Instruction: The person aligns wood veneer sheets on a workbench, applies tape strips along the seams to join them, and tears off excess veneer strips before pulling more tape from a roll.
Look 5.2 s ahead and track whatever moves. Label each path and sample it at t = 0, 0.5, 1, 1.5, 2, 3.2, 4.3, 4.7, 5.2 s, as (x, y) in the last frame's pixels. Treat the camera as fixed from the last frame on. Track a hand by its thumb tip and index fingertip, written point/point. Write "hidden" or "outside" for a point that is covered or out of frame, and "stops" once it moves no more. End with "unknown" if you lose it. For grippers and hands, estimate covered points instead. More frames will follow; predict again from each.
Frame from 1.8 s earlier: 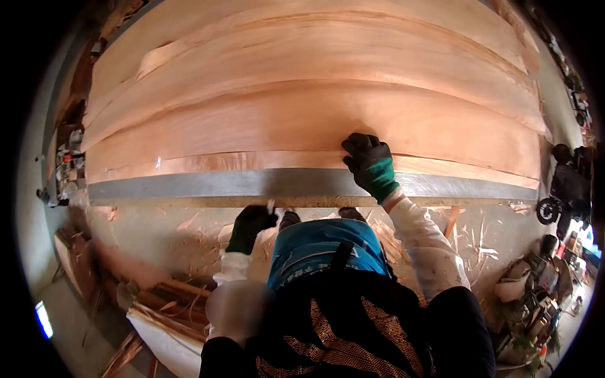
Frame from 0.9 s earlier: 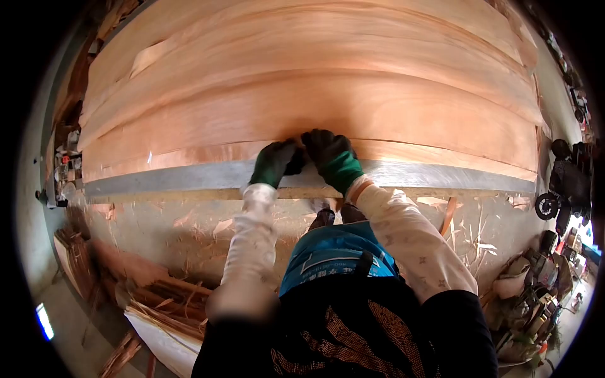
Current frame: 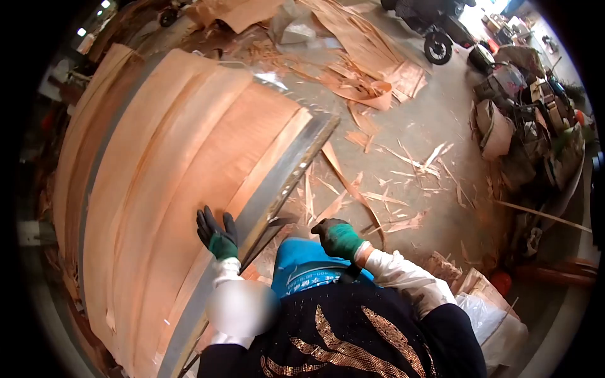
long white tape strip: hidden hidden hidden hidden hidden hidden (214, 50) (247, 32) (277, 49)
left hand: (227, 215)/(206, 208) (234, 201)/(216, 193) (230, 200)/(210, 191) (291, 129)/(281, 134) (303, 79)/(302, 83) (291, 37)/(286, 39) (222, 52)/(215, 53) (217, 55)/(212, 56) (320, 39)/(308, 41)
right hand: (324, 237)/(315, 231) (352, 134)/(341, 128) (281, 32)/(252, 34) (298, 68)/(289, 73) (329, 77)/(318, 82) (282, 25)/(274, 30) (212, 44)/(214, 44) (276, 0)/(276, 0) (314, 41)/(313, 37)

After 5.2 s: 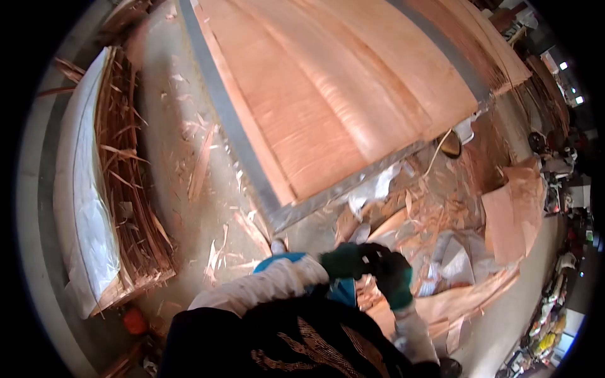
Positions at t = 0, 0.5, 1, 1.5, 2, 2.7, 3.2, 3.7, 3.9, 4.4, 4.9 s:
long white tape strip: (407, 217) (264, 248) (265, 199) (293, 188) (246, 116) (238, 113) (233, 78) (218, 45) (218, 46) (205, 40) (155, 65)
left hand: (375, 270)/(385, 254) (243, 267)/(253, 242) (255, 205)/(260, 203) (280, 193)/(287, 184) (237, 124)/(240, 122) (228, 111)/(232, 109) (225, 80)/(231, 78) (212, 48)/(213, 51) (215, 45)/(216, 48) (203, 40)/(201, 41) (137, 53)/(138, 55)
right hand: (370, 258)/(378, 261) (269, 246)/(275, 248) (292, 196)/(303, 195) (304, 198)/(306, 191) (289, 200)/(291, 188) (245, 124)/(250, 109) (227, 91)/(230, 77) (226, 83)/(231, 73) (213, 56)/(219, 44) (215, 58)/(222, 50) (279, 19)/(302, 13)

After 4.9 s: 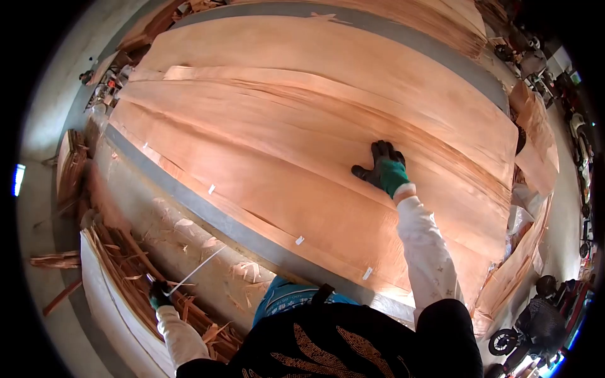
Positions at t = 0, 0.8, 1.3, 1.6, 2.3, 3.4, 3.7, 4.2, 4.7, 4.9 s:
long white tape strip: (192, 272) (166, 243) (154, 195) (159, 189) hidden hidden hidden hidden hidden hidden
narrow wood veneer strip: hidden hidden hidden hidden hidden (280, 70) (291, 65) (234, 175) (259, 204) (303, 239)
left hand: (154, 275)/(158, 276) (144, 222)/(150, 223) (155, 186)/(161, 195) (160, 187)/(162, 202) (168, 193)/(158, 183) (211, 80)/(212, 66) (281, 72)/(285, 65) (168, 177)/(170, 179) (174, 188)/(176, 188) (187, 184)/(189, 183)
right hand: (361, 166)/(380, 141) (269, 127)/(285, 102) (283, 108)/(291, 104) (239, 166)/(236, 158) (250, 154)/(249, 143) (321, 69)/(318, 66) (298, 68)/(295, 57) (365, 157)/(358, 140) (420, 247)/(426, 241) (430, 288)/(436, 290)

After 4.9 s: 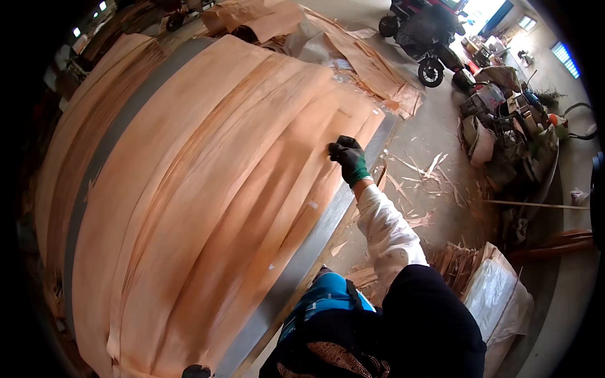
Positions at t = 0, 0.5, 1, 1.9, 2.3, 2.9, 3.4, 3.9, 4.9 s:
narrow wood veneer strip: (260, 265) (292, 238) (269, 270) (244, 319) (233, 321) (202, 375) (198, 376) outside outside
left hand: (206, 363)/(207, 362) (200, 346)/(202, 344) (220, 348)/(217, 353) (219, 334)/(214, 343) (222, 333)/(214, 337) outside outside outside outside
right hand: (333, 144)/(337, 138) (372, 127)/(380, 125) (369, 127)/(375, 123) (370, 127)/(376, 125) (320, 179)/(314, 170) (239, 306)/(245, 300) (234, 308)/(245, 301) (197, 377)/(199, 374) (199, 374)/(200, 371)

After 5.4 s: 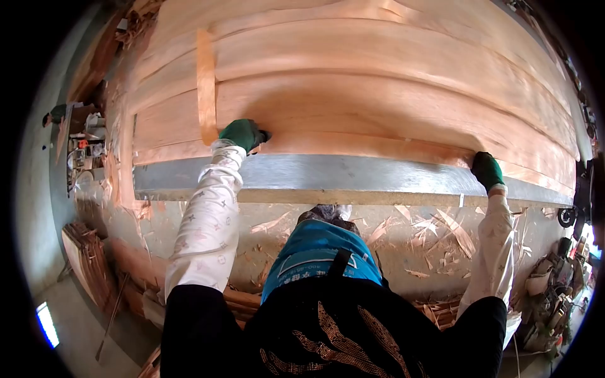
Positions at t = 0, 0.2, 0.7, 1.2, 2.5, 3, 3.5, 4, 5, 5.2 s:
long white tape strip: (461, 200) (461, 200) (461, 200) (461, 200) (461, 200) (461, 200) (456, 210) (368, 256) (117, 190) (120, 180)
narrow wood veneer strip: (331, 146) (338, 145) (277, 146) (208, 154) (302, 146) (418, 137) (403, 131) stops
left hand: (265, 140)/(257, 135) (270, 134)/(257, 133) (221, 155)/(223, 143) (126, 174)/(130, 168) (128, 176)/(126, 175) (163, 171)/(160, 159) (377, 234)/(379, 218) (366, 242)/(380, 235) (127, 193)/(130, 189) (127, 184)/(131, 178)
right hand: (475, 161)/(477, 161) (475, 160)/(476, 160) (340, 143)/(349, 148) (358, 150)/(365, 151) (345, 155)/(349, 153) (438, 227)/(443, 221) (437, 217)/(439, 213) (361, 263)/(359, 256) (136, 158)/(131, 151) (141, 154)/(137, 148)

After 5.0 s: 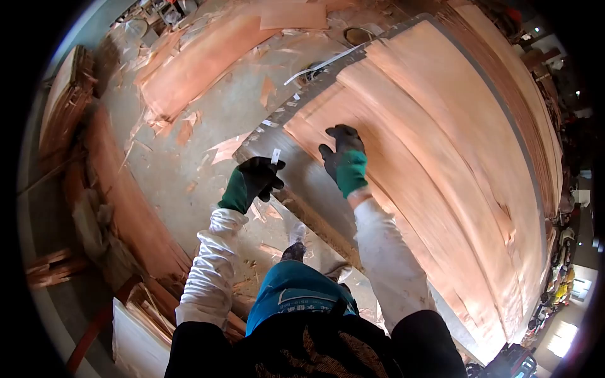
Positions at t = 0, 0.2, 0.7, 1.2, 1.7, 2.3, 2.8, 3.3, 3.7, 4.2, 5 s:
long white tape strip: (276, 157) (280, 141) (304, 123) (257, 134) (380, 211) (396, 210) (330, 199) (442, 305) (458, 296) (442, 289) (483, 331)
left hand: (274, 170)/(279, 165) (277, 152)/(283, 148) (305, 128)/(307, 123) (250, 120)/(247, 127) (356, 213)/(360, 208) (381, 211)/(383, 199) (310, 201)/(306, 207) (423, 307)/(423, 301) (446, 293)/(448, 283) (434, 283)/(427, 283) (472, 331)/(471, 326)
right hand: (326, 147)/(331, 133) (317, 138)/(321, 125) (315, 139)/(315, 121) (310, 137)/(311, 127) (404, 225)/(410, 216) (393, 219)/(397, 207) (421, 258)/(428, 245) (458, 301)/(462, 296) (462, 300)/(463, 296) (447, 297)/(451, 289) (479, 329)/(481, 327)

